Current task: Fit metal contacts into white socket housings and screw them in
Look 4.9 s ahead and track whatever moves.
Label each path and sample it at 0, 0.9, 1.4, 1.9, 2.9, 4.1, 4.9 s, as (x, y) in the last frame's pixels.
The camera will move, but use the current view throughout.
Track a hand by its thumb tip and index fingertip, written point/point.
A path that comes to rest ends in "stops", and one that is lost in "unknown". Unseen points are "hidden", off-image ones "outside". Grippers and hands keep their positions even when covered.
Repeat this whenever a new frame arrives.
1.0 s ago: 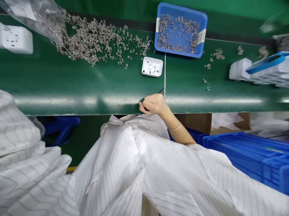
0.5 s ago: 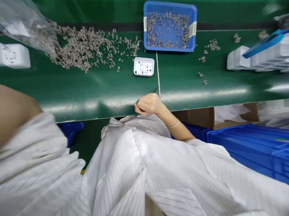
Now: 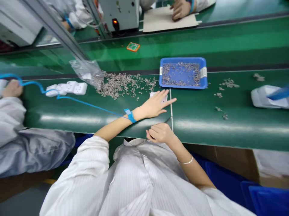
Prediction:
white socket housing: hidden hidden hidden (272, 123) (161, 110) (158, 109) (158, 111)
white socket housing: hidden hidden hidden (271, 130) (157, 127) (157, 123) (157, 123)
black-handled screwdriver: (166, 122) (158, 118) hidden hidden (197, 134) (170, 114) (163, 107)
right hand: (148, 129)/(153, 135) (141, 121)/(146, 126) (242, 106)/(248, 106) (256, 128)/(268, 129) (165, 136)/(163, 132) (158, 110)/(156, 109) (157, 106)/(158, 105)

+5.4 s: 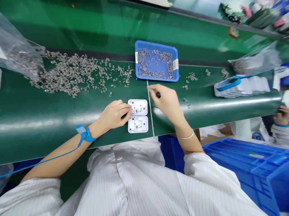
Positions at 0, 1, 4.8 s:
black-handled screwdriver: (158, 95) (146, 122) (143, 111)
left hand: (132, 110)/(133, 111) (138, 127)/(141, 111) (138, 123)/(141, 115)
right hand: (148, 94)/(143, 92) (139, 120)/(137, 120) (168, 88)/(140, 86)

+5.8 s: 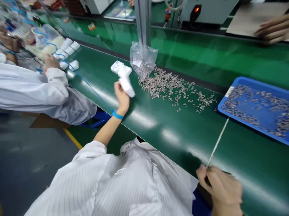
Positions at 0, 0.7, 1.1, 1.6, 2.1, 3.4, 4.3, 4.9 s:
white socket housing: (123, 74) (115, 68) (115, 68) hidden hidden hidden hidden hidden
white socket housing: (127, 88) (126, 75) (126, 75) hidden hidden hidden hidden hidden
white socket housing: hidden hidden hidden hidden outside (200, 127) (206, 131) (209, 125)
white socket housing: hidden hidden hidden hidden hidden hidden (196, 146) (201, 140)
white socket housing: hidden hidden hidden hidden hidden hidden (190, 166) (192, 155)
black-handled screwdriver: (208, 179) (181, 143) (242, 175) outside hidden hidden hidden hidden
left hand: (125, 83)/(129, 85) (102, 61)/(97, 60) (148, 89)/(138, 83) (187, 138)/(200, 142) (206, 152)/(239, 165) (196, 142)/(208, 110) (198, 155)/(211, 143) (196, 152)/(210, 142)
right hand: (200, 165)/(208, 179) (186, 138)/(177, 139) unknown

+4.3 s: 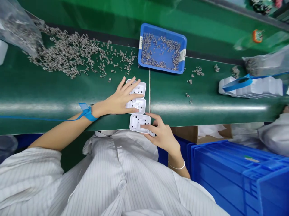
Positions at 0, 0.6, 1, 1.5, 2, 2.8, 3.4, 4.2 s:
white socket housing: (136, 89) (138, 82) stops
white socket housing: (136, 106) (138, 98) stops
white socket housing: (140, 123) (136, 115) stops
black-handled screwdriver: hidden hidden hidden (146, 88) (143, 85) (142, 75) (139, 79) (149, 62)
small metal contact: hidden hidden (173, 57) (134, 88) (129, 83) (134, 77) (133, 78) hidden
left hand: (139, 111)/(144, 97) (139, 110)/(144, 96) (138, 105)/(144, 90) (132, 89)/(134, 90) (128, 84)/(128, 87) (132, 92)/(135, 89) (132, 91)/(135, 90) (132, 91)/(133, 90)
right hand: (143, 132)/(141, 127) (179, 69)/(176, 66) (175, 58)/(173, 58) (133, 90)/(136, 87) (130, 85)/(131, 83) (135, 76)/(135, 78) (136, 77)/(137, 79) (133, 58)/(137, 67)

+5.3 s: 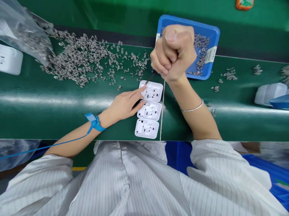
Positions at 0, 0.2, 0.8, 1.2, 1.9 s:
right hand: (174, 3)/(175, 54) (171, 7)/(171, 55) (159, 31)/(156, 56) (164, 20)/(167, 58) (171, 13)/(179, 48)

